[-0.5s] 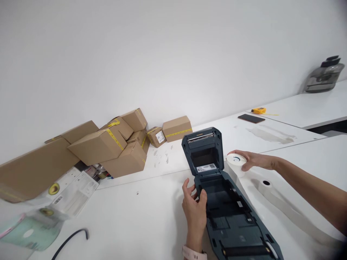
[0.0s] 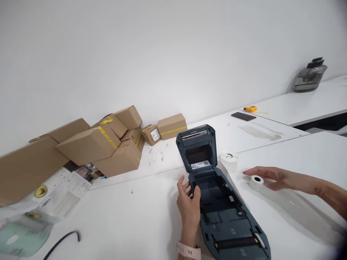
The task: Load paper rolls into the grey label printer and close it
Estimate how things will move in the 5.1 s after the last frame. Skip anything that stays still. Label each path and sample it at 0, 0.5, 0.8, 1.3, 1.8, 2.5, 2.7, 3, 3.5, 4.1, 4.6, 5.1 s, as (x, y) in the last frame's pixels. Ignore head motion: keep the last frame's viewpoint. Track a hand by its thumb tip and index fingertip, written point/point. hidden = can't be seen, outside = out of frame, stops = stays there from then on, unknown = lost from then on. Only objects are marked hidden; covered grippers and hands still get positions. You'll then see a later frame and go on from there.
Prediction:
grey label printer: (220, 204) (220, 211) (217, 207) (220, 211) (222, 213) (221, 209) (221, 209) (221, 209) (220, 208) (221, 207) (225, 208) (224, 218)
small white paper roll: (256, 183) (226, 203) (211, 205) hidden hidden (217, 203) (217, 204) (217, 203) (217, 203) (219, 205) stops
left hand: (197, 185)/(184, 177) (197, 186)/(186, 178) (197, 188)/(189, 180) (200, 189)/(196, 181) (217, 217)/(219, 210) (239, 256)/(244, 257) (239, 259)/(246, 257) (241, 255)/(249, 251) (238, 258)/(245, 254) outside unknown
right hand: (261, 171)/(247, 173) (236, 215)/(219, 198) (214, 212)/(216, 204) unknown

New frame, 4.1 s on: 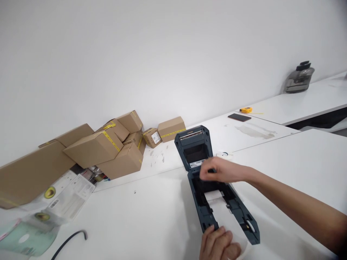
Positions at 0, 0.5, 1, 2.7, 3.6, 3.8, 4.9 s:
grey label printer: (216, 198) (217, 196) (217, 205) (217, 203) (218, 200) (216, 197) (214, 200)
small white paper roll: (213, 196) (213, 196) (213, 196) (213, 196) (213, 196) (213, 196) (222, 189)
right hand: (203, 177)/(201, 179) (203, 125)/(194, 132) (246, 232)/(229, 219) (237, 230)/(222, 210) (227, 163)/(216, 146) (206, 131)/(206, 119) (225, 190)/(214, 187)

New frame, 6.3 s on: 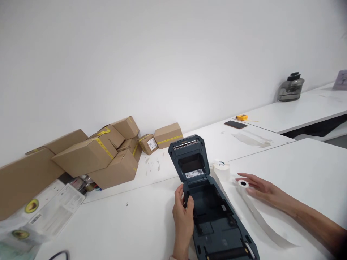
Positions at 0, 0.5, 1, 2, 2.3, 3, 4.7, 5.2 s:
grey label printer: (210, 208) (211, 209) (210, 215) (210, 215) (210, 215) (206, 221) (216, 220) (215, 224)
large white label roll: (221, 170) (222, 170) (213, 191) (208, 206) stops
left hand: (190, 195)/(183, 186) (190, 196)/(184, 185) (189, 196)/(183, 186) (196, 205)/(189, 192) (196, 205)/(189, 192) (174, 196)/(173, 187) outside unknown
right hand: (248, 186)/(239, 174) (223, 173)/(218, 163) (221, 209)/(204, 195) (206, 223)/(201, 206) (191, 191)/(195, 189) (204, 151)/(196, 153) (260, 249)/(238, 212) (257, 255)/(233, 223)

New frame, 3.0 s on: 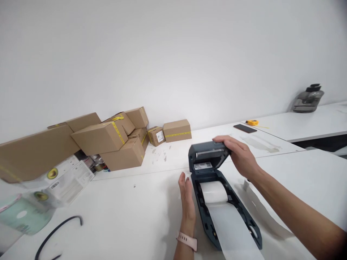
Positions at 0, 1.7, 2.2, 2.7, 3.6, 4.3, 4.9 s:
grey label printer: (220, 199) (223, 204) (225, 205) (222, 204) (224, 205) (224, 198) (218, 201)
left hand: (186, 179)/(183, 173) outside unknown
right hand: (224, 140)/(215, 142) (264, 228)/(245, 200) (263, 230)/(241, 206) (238, 222)/(225, 211) (267, 232)/(246, 202) (219, 137)/(211, 131) (209, 183)/(204, 178)

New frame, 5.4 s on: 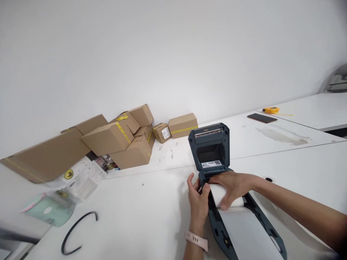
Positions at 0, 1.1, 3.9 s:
large white label roll: (227, 195) (248, 168) (246, 170)
small white paper roll: (268, 181) (268, 181) (226, 193)
left hand: (206, 183)/(195, 174) (207, 182)/(195, 174) (215, 201)/(219, 191)
right hand: (225, 212)/(209, 189) (251, 169)/(238, 160) (214, 193)/(213, 188)

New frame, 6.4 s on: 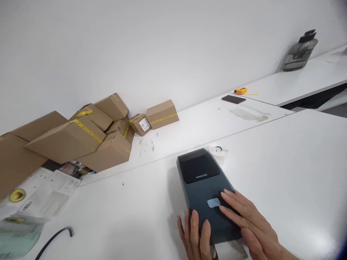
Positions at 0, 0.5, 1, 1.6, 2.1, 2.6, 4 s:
grey label printer: (209, 196) (212, 198) (210, 198) (210, 193) (208, 195) (206, 188) (205, 183)
small white paper roll: hidden hidden hidden hidden (203, 188) (202, 186) (242, 171)
right hand: (245, 227)/(222, 208) (252, 243)/(231, 212) (230, 223)/(216, 205) (248, 223)/(235, 188) (198, 119)/(190, 108) (199, 173)/(197, 179) (244, 168)/(236, 167)

